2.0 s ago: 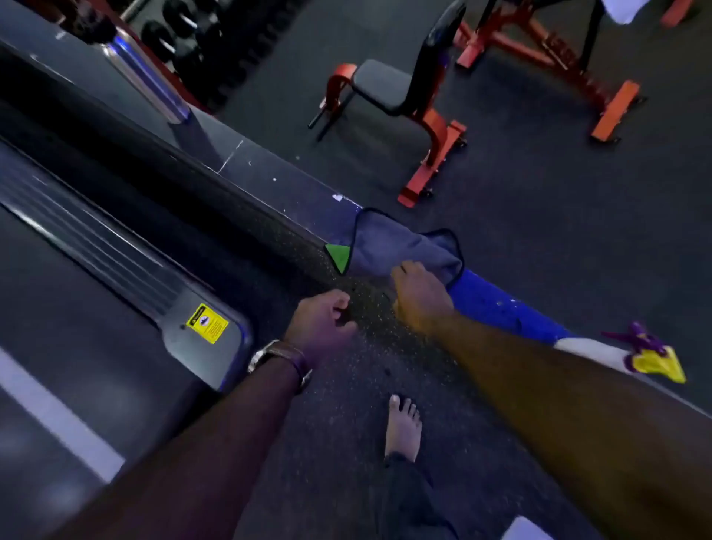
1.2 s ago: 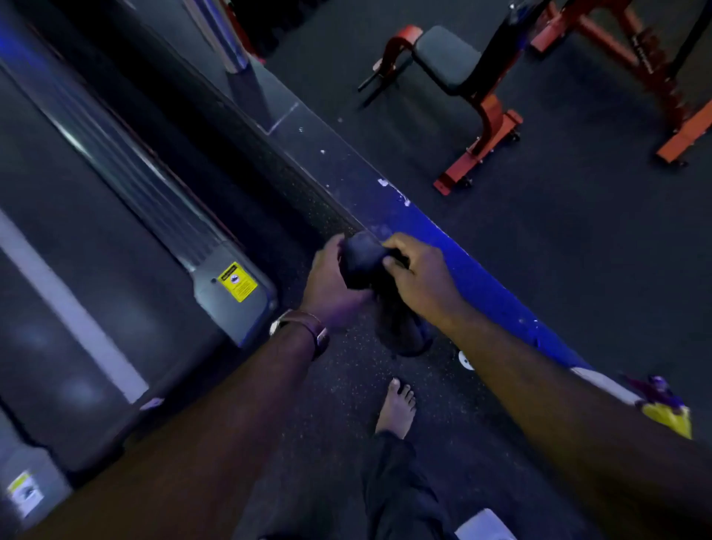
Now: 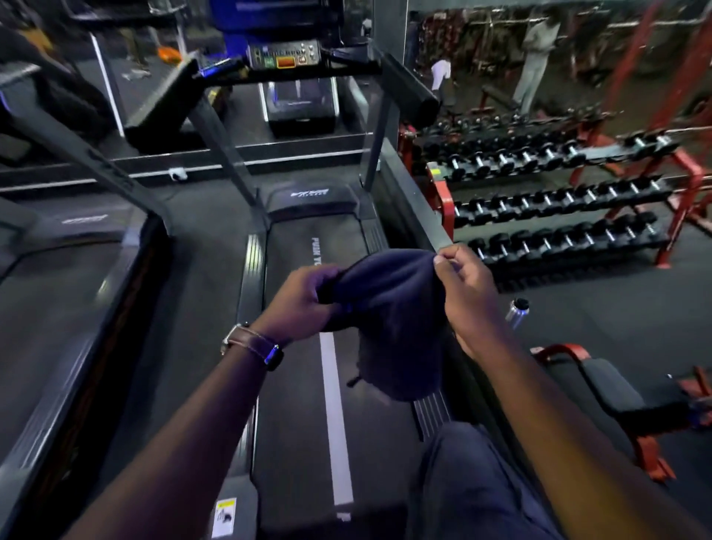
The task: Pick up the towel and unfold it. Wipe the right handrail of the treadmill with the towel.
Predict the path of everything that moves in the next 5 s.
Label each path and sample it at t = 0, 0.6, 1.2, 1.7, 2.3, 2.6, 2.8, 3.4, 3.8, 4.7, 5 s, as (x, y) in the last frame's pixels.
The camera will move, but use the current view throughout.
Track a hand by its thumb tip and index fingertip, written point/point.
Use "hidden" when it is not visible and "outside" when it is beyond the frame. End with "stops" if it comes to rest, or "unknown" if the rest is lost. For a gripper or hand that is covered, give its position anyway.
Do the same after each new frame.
dark gray and green towel: (395, 317) (332, 176) (310, 48) (296, 20) (313, 33) (315, 28) (319, 23) (322, 13) (341, 40) (411, 85) (409, 85)
left hand: (348, 311)/(357, 280) (323, 153)/(313, 169) outside/(314, 14) outside/(289, 3) (290, 28)/(289, 34) (290, 23)/(288, 19) (299, 16)/(294, 19) (319, 5)/(327, 9) (332, 50)/(332, 26) (397, 74)/(407, 69) (404, 80)/(418, 79)
right hand: (435, 257)/(430, 264) (354, 173)/(345, 158) (359, 41)/(355, 88) (334, 26)/(328, 30) (349, 9)/(354, 22) outside/(359, 21) outside/(355, 12) (327, 17)/outside (341, 47)/(366, 27) (406, 93)/(432, 81) (413, 79)/(435, 76)

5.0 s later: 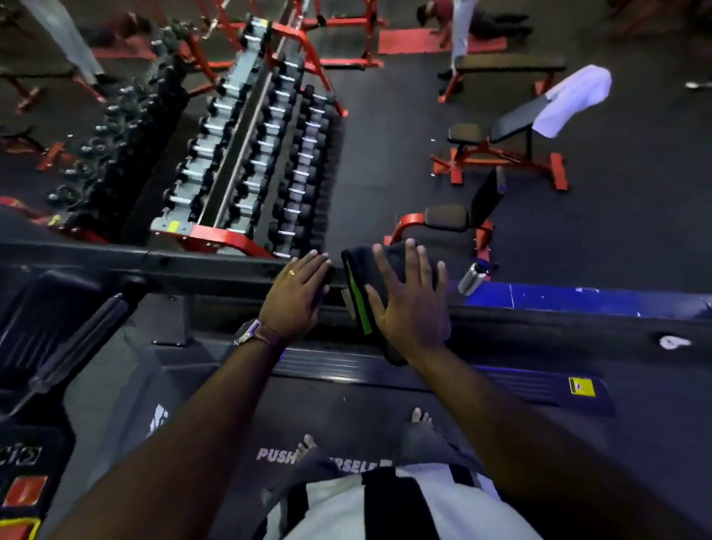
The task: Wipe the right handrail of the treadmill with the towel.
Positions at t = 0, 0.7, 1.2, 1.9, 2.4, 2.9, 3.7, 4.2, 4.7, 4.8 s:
dark gray and green towel: (384, 298) (378, 300) (353, 293) (398, 290) (403, 293) (421, 299) (397, 287) (375, 298) (349, 296) (354, 295)
left hand: (324, 286)/(326, 261) (324, 285)/(327, 263) (318, 286)/(327, 264) (323, 286)/(327, 265) (325, 285)/(328, 264) (332, 286)/(330, 263) (335, 288)/(332, 265) (317, 283)/(317, 264) (279, 287)/(288, 260) (280, 288)/(289, 261)
right hand: (373, 284)/(390, 249) (375, 286)/(388, 269) (347, 290)/(361, 271) (379, 250)/(406, 252) (382, 262)/(399, 259) (414, 266)/(428, 253) (389, 250)/(400, 251) (373, 303)/(387, 269) (357, 302)/(348, 272) (367, 299)/(350, 273)

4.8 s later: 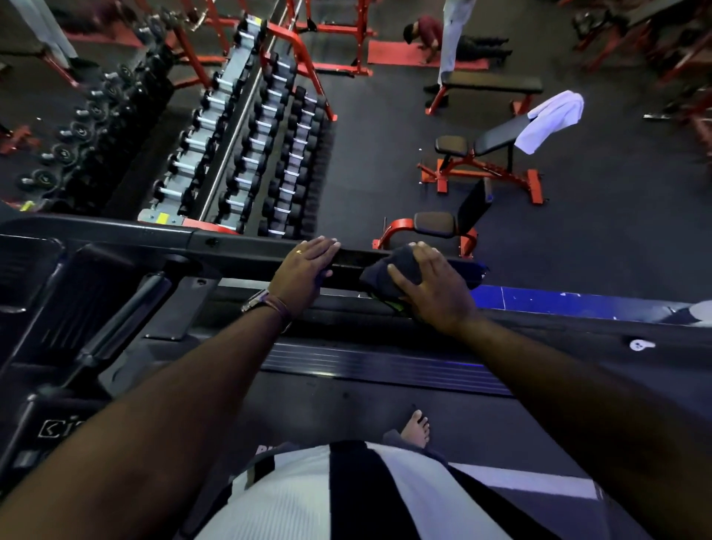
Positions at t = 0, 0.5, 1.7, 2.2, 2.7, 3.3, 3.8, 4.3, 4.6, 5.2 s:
dark gray and green towel: (398, 281) (373, 279) (390, 265) (378, 262) (340, 270) (314, 269) (329, 277) (330, 282) (331, 268) (309, 269)
left hand: (327, 272)/(334, 247) (308, 271)/(316, 244) (298, 252)/(286, 241) (295, 251)/(284, 239) (265, 255)/(239, 246) (267, 254)/(241, 243) (266, 254)/(242, 244) (267, 255)/(240, 247) (267, 256)/(239, 246) (230, 252)/(197, 253)
right hand: (410, 285)/(396, 260) (373, 290)/(377, 254) (365, 257)/(372, 265) (345, 248)/(355, 263) (354, 285)/(344, 243) (336, 268)/(314, 249) (320, 292)/(303, 263) (317, 261)/(339, 244) (328, 255)/(325, 226) (311, 277)/(295, 231)

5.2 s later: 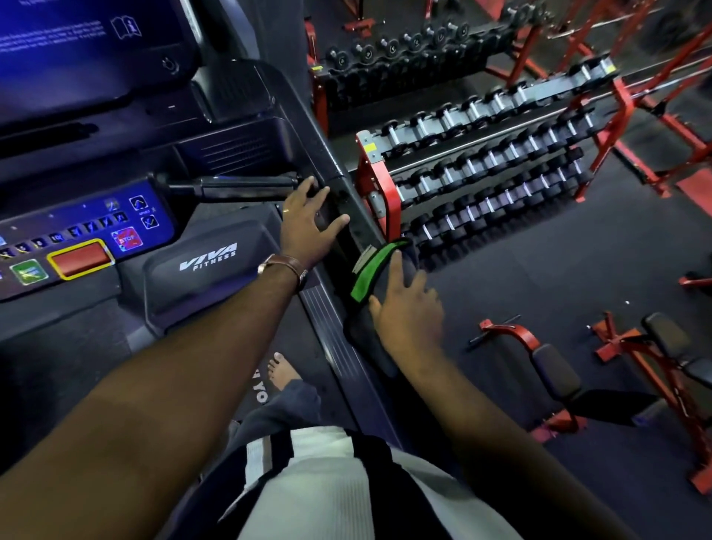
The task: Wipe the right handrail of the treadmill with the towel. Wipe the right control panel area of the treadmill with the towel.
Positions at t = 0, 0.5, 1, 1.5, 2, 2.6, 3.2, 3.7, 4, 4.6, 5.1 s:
dark gray and green towel: (378, 292) (370, 273) (361, 264) (368, 263) (368, 259) (367, 254) (345, 216) (341, 228) (357, 234) (333, 208) (332, 197)
left hand: (345, 216)/(327, 193) (340, 212)/(325, 183) (336, 213)/(323, 184) (336, 212)/(324, 183) (337, 213)/(325, 183) (314, 210)/(309, 174) (294, 221)/(297, 184) (289, 218)/(298, 182) (290, 218)/(299, 181) (286, 216)/(299, 180) (281, 219)/(297, 179)
right hand: (372, 298)/(403, 254) (360, 277)/(385, 233) (355, 266)/(382, 224) (367, 237)/(372, 240) unknown

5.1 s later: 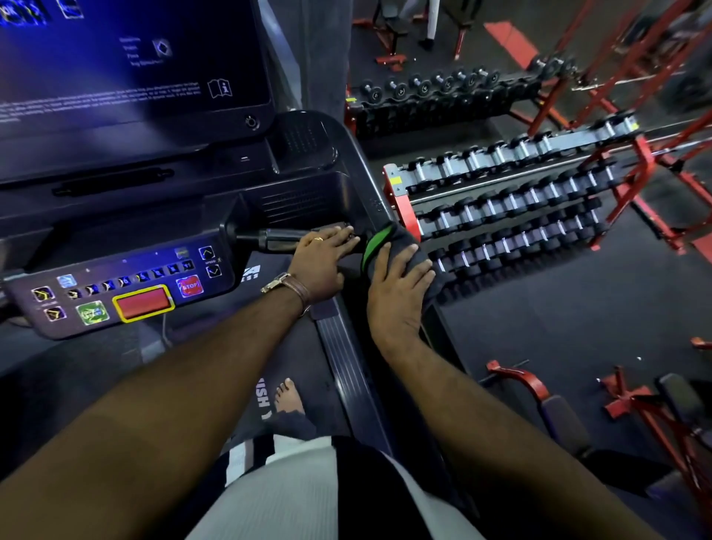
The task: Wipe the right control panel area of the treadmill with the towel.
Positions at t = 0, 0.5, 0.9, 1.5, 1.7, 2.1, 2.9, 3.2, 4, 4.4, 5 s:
dark gray and green towel: (389, 258) (380, 260) (377, 260) (365, 264) (375, 245) (385, 252) (375, 240) (376, 250) (379, 255) (377, 223) (363, 199)
left hand: (337, 275)/(356, 236) (323, 251)/(328, 231) (327, 252)/(324, 235) (326, 251)/(324, 233) (328, 251)/(325, 230) (328, 251)/(328, 228) (328, 252)/(324, 231) (329, 251)/(325, 228) (332, 247)/(325, 233) (340, 233)/(321, 243) (323, 226)/(311, 234)
right hand: (385, 281)/(397, 250) (374, 271)/(398, 219) (381, 281)/(368, 218) (371, 267)/(359, 232) (375, 251)/(388, 208) (378, 245)/(394, 235) (370, 225)/(396, 218) (374, 237)/(401, 217) (374, 241)/(401, 227) (369, 207)/(382, 224) (357, 205)/(384, 180)

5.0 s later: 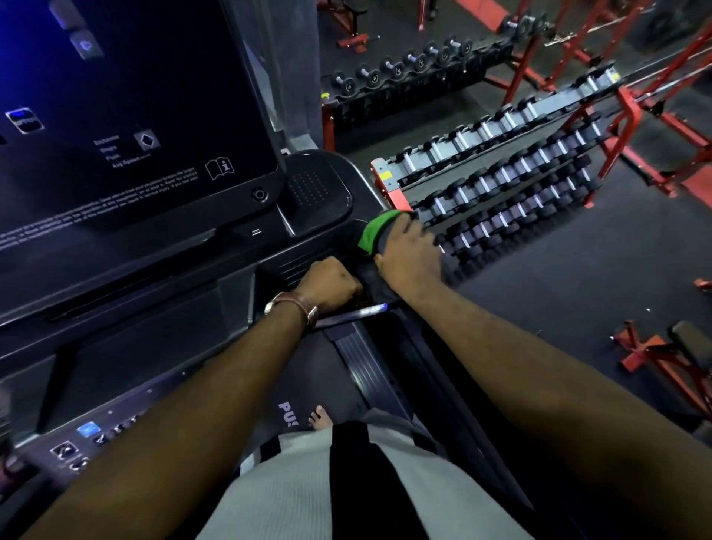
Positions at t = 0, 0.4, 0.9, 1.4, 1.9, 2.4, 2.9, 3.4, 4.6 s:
dark gray and green towel: (389, 245) (379, 240) (378, 237) (369, 224) (362, 214) (360, 188) (389, 254) (347, 182) (340, 207)
left hand: (354, 287)/(342, 299) (350, 285)/(347, 292) (321, 278)/(310, 238) (320, 278)/(310, 240) (317, 277)/(309, 240) (315, 276)/(311, 241) (318, 272)/(309, 239) (320, 275)/(311, 243) (317, 273)/(307, 244)
right hand: (384, 253)/(409, 220) (372, 242)/(398, 208) (368, 243)/(402, 206) (363, 207)/(392, 203) (358, 198)/(375, 187) (357, 181)/(365, 193) (385, 238)/(402, 225) (342, 170)/(350, 164) (335, 212)/(301, 183)

